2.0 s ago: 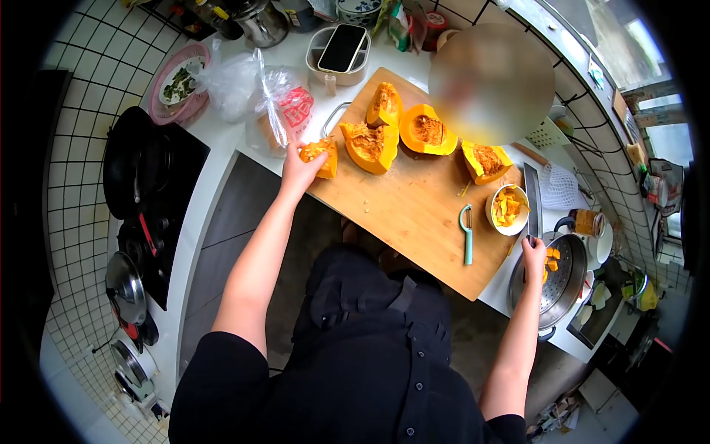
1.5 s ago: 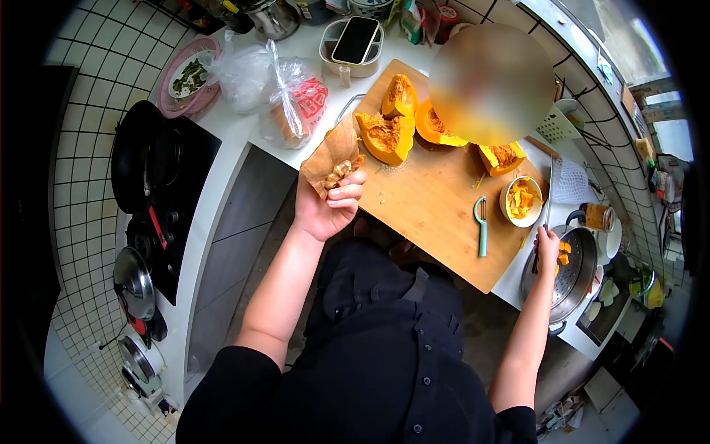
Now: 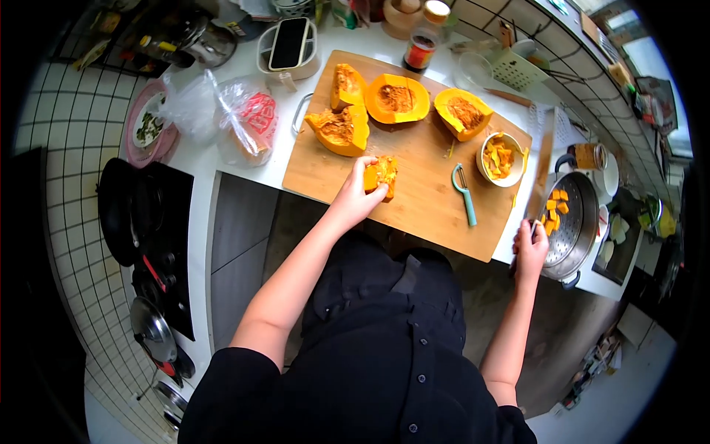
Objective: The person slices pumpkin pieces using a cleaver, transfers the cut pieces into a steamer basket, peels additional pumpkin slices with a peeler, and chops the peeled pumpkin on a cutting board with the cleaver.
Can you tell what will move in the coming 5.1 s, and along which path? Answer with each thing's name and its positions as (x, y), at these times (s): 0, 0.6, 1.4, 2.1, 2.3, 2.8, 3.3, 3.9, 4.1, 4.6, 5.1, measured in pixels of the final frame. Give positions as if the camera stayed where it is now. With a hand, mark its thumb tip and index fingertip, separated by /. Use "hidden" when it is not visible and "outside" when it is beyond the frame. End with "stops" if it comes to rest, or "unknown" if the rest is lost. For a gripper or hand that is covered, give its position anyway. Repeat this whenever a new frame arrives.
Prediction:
steel cleaver: (540, 183) (429, 191) (426, 185) (425, 185) (422, 181) (427, 185) (446, 203) (434, 186) (426, 182) (411, 172) (404, 170)
pumpkin chunk with stem end: (382, 176) (397, 171) (407, 169) (404, 167) (403, 168) (403, 170) (404, 174) (398, 173) (393, 175) stops
left hand: (385, 186)/(373, 162) (397, 186)/(394, 158) (405, 188)/(402, 158) (404, 186)/(400, 160) (403, 186)/(401, 160) (399, 189)/(399, 164) (385, 189)/(403, 179) (372, 181)/(388, 169) (381, 190)/(380, 164) stops
right hand: (524, 221)/(521, 225) (425, 255)/(424, 267) (426, 246)/(419, 262) (427, 248)/(420, 264) (425, 247)/(421, 263) (430, 250)/(424, 265) (452, 263)/(445, 280) (453, 245)/(450, 265) (448, 235)/(444, 257) (435, 216)/(432, 242) (426, 213)/(426, 242)

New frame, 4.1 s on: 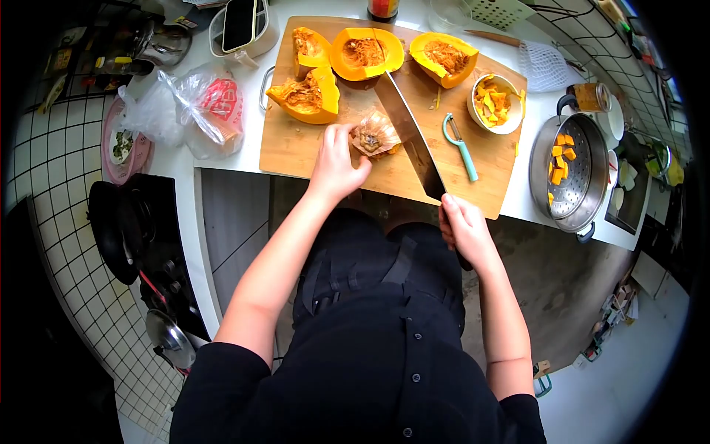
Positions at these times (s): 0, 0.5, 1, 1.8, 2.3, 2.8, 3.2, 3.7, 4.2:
steel cleaver: (410, 138) (391, 129) (384, 128) (365, 117) (371, 118) (372, 123) (380, 122) (379, 122) (372, 114)
left hand: (362, 155)/(356, 126) (367, 153)/(356, 125) (366, 154)/(356, 127) (366, 154)/(356, 128) (354, 129)/(338, 119) (348, 94)/(349, 98) (359, 85)/(355, 92) (366, 77)/(359, 91) (356, 100)/(340, 113)
right hand: (444, 196)/(444, 222) (427, 175)/(428, 205) (416, 174)/(422, 206) (400, 161)/(424, 205) (401, 163)/(425, 200) (394, 156)/(413, 196) (398, 153)/(410, 193) (392, 160)/(401, 194) (398, 156)/(410, 195)

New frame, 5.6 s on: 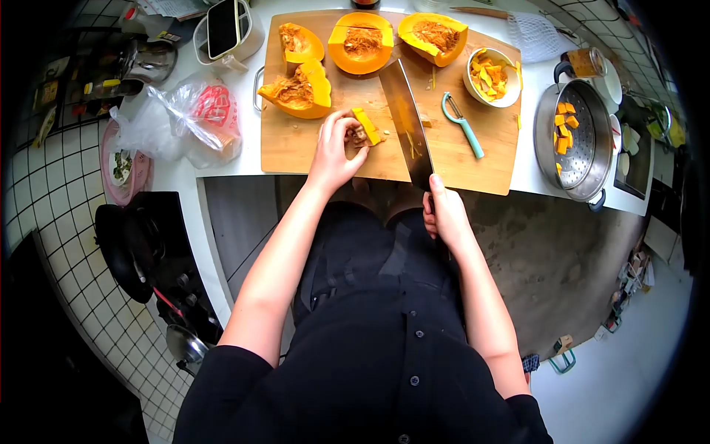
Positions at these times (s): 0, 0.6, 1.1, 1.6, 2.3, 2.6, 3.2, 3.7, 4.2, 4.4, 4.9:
steel cleaver: (407, 124) (404, 127) (380, 124) (372, 121) (369, 123) (367, 122) (371, 114) (396, 116) (482, 93) (502, 100) (519, 111)
pumpkin pulp trimmings: hidden hidden hidden hidden (371, 130) (371, 130) (371, 130) (400, 123) (495, 84) (503, 81) (512, 88)
left hand: (365, 149)/(356, 124) (365, 149)/(341, 115) (362, 153)/(354, 113) (362, 142)/(353, 116) (360, 137)/(348, 128) (357, 136)/(346, 128) (358, 138)/(348, 129) (356, 142)/(344, 130) (363, 114)/(350, 103) (488, 88)/(492, 65) (527, 93)/(530, 81)
right hand: (433, 175)/(430, 212) (428, 178)/(423, 215) (409, 180)/(408, 217) (393, 173)/(391, 207) (392, 179)/(395, 209) (393, 179)/(393, 205) (387, 162)/(387, 197) (419, 179)/(416, 204) (502, 160)/(521, 173) (516, 154)/(534, 166) (526, 149)/(543, 161)

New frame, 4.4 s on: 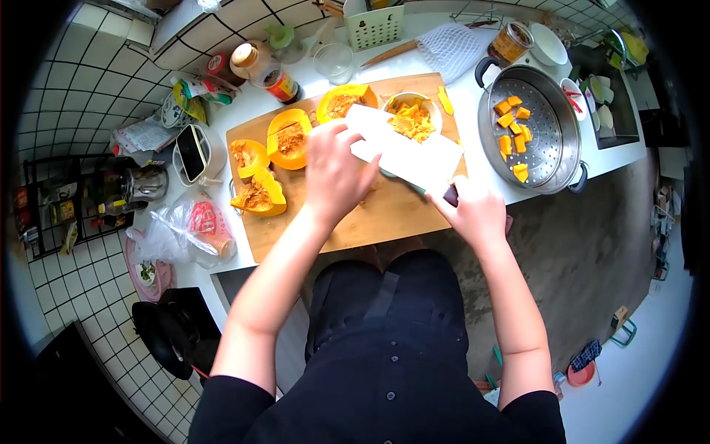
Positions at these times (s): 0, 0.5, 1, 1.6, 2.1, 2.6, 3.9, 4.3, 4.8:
steel cleaver: (404, 150) (433, 147) (441, 145) (433, 176) (328, 209) (313, 218) (316, 211) (310, 208) (309, 200)
pumpkin pulp trimmings: (408, 125) (430, 122) (421, 122) (411, 122) (411, 122) hidden hidden hidden hidden
left hand: (373, 154)/(359, 137) (438, 123)/(436, 110) (437, 106)/(435, 98) (305, 146)/(311, 144) (311, 227)/(303, 223) (315, 223)/(306, 217) stops
right hand: (433, 194)/(460, 196) (453, 180)/(477, 182) (468, 179)/(492, 181) (472, 232)/(477, 247) (364, 251)/(371, 274) (341, 264)/(348, 286) (343, 259)/(351, 276) (335, 253)/(347, 273) (328, 238)/(342, 258)

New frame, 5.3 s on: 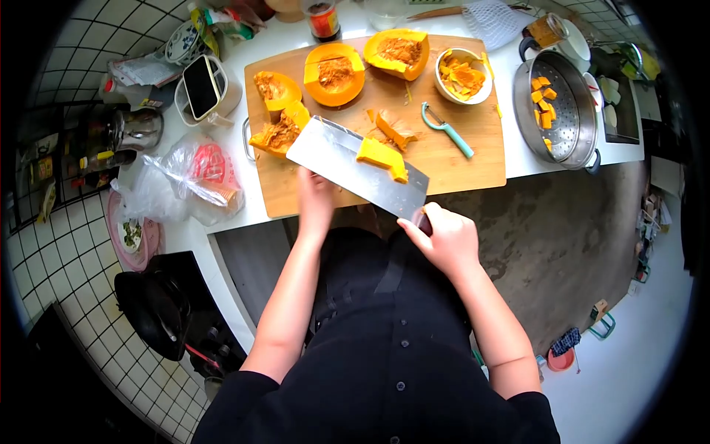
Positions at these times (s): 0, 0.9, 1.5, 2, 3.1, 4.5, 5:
steel cleaver: (358, 169) (596, 161) (594, 163) (591, 162) (521, 132) (538, 138) (515, 137)
pumpkin chunk with stem end: hidden hidden hidden hidden (365, 163) (466, 84) (466, 84)
pumpkin wedge with tan skin: (394, 130) (394, 130) (394, 130) (394, 130) (394, 130) (391, 132) (369, 117)
pumpkin flesh slice: (383, 158) (582, 137) (569, 121) (559, 111) stops
left hand: (328, 171)/(321, 164) (604, 161)/(610, 161) (591, 129)/(597, 123) (586, 46)/(578, 50) (368, 176)/(360, 161) (409, 146)/(366, 135) (390, 133)/(377, 113)
right hand: (403, 224)/(429, 228) (598, 193)/(608, 202) (596, 195)/(603, 203) (598, 214)/(596, 219) (552, 192)/(552, 198) (561, 191)/(560, 204) (544, 194)/(544, 208)

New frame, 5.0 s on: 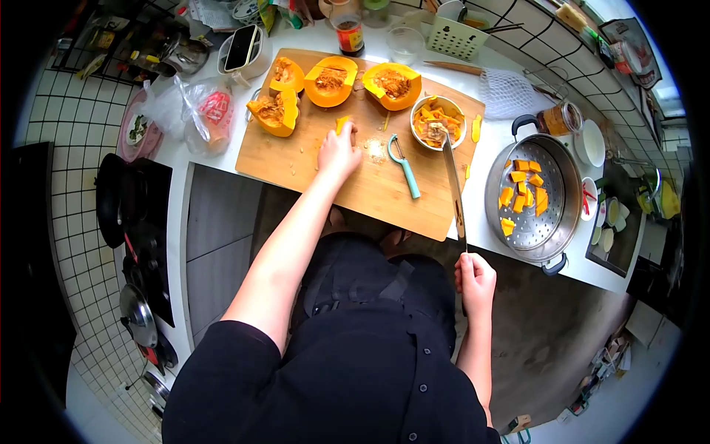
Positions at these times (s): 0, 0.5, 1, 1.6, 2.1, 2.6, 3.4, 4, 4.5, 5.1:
steel cleaver: (454, 189) (410, 181) (361, 173) (352, 171) (365, 169) (347, 154) (341, 140) (343, 146) (340, 147) (341, 142)
pumpkin wedge with tan skin: (343, 127) (318, 144) (317, 137) (334, 143) (326, 144) (328, 151) (329, 152) (326, 153) (319, 159) (325, 153)
left hand: (354, 147)/(351, 127) (314, 153)/(308, 136) (296, 157)/(293, 143) (330, 140)/(339, 130) (324, 151)/(316, 141) (323, 153)/(317, 140) (326, 150)/(321, 152) stops
right hand: (461, 253)/(458, 269) (417, 248)/(419, 263) (361, 237)/(365, 254) (347, 234)/(347, 257) (359, 232)/(358, 256) (341, 206)/(333, 227) (328, 190)/(320, 209) (326, 193)/(318, 211) (320, 195)/(313, 211) (324, 187)/(315, 201)

